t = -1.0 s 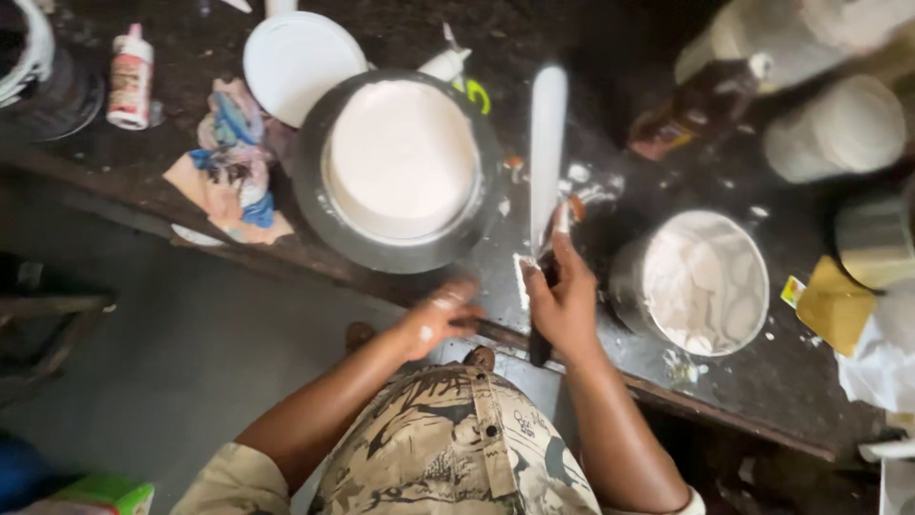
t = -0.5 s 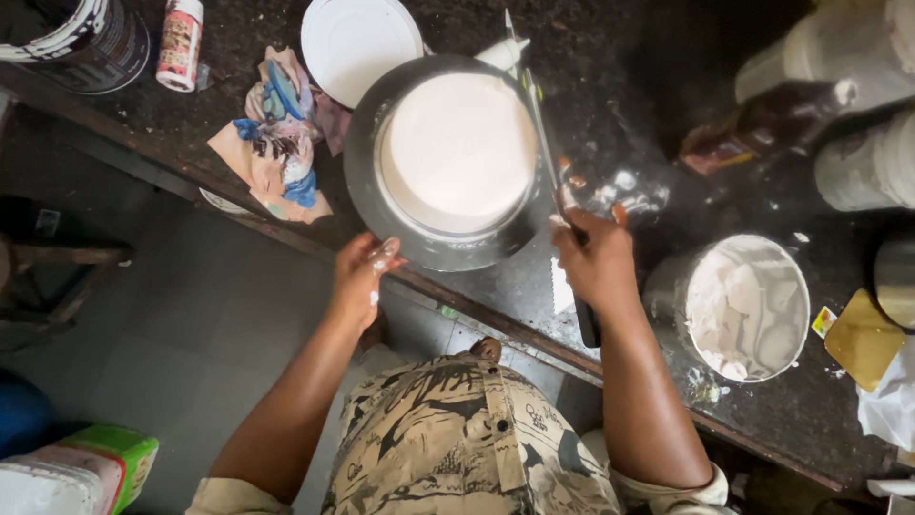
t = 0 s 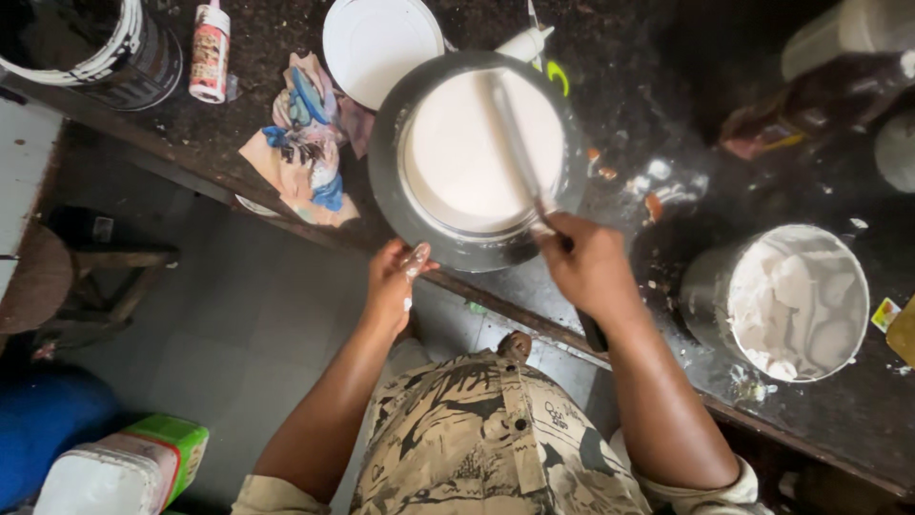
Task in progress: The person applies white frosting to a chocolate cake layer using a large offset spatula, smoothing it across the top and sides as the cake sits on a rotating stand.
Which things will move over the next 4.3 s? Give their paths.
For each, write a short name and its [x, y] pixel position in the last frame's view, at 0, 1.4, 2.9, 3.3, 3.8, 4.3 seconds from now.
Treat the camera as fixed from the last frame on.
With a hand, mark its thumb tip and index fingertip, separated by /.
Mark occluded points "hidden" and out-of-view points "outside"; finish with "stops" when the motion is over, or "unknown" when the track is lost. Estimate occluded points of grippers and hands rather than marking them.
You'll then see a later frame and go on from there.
long metal spatula with black handle: [542, 212] [633, 223] [697, 332] [697, 239] [609, 214] [528, 244]
grey turntable with white frosted cake: [478, 160] [479, 170] [492, 174] [492, 174] [497, 175] [501, 176]
left hand: [424, 248]/[420, 255] [465, 268]/[470, 264] [589, 365]/[584, 357] [602, 349]/[599, 325] [443, 260]/[437, 256] [458, 268]/[454, 266]
right hand: [543, 235]/[545, 217] [622, 275]/[632, 253] [773, 326]/[776, 309] [621, 307]/[643, 278] [608, 254]/[610, 228] [539, 280]/[524, 259]

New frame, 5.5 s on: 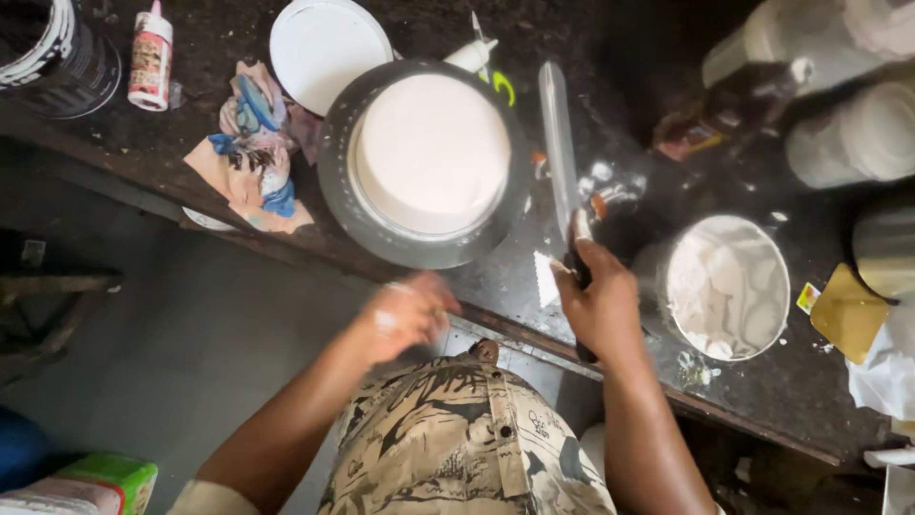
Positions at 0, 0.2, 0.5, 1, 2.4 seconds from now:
long metal spatula with black handle: [569, 209] [540, 209] [526, 206] [407, 206] [557, 200]
left hand: [436, 302]/[444, 292] [366, 250]/[362, 239] [397, 259]/[385, 237] [434, 305]/[441, 287] [379, 241]/[367, 242]
right hand: [556, 264]/[573, 241] [535, 258]/[550, 239] [529, 260]/[546, 235] [433, 279]/[417, 242] [554, 235]/[565, 221]

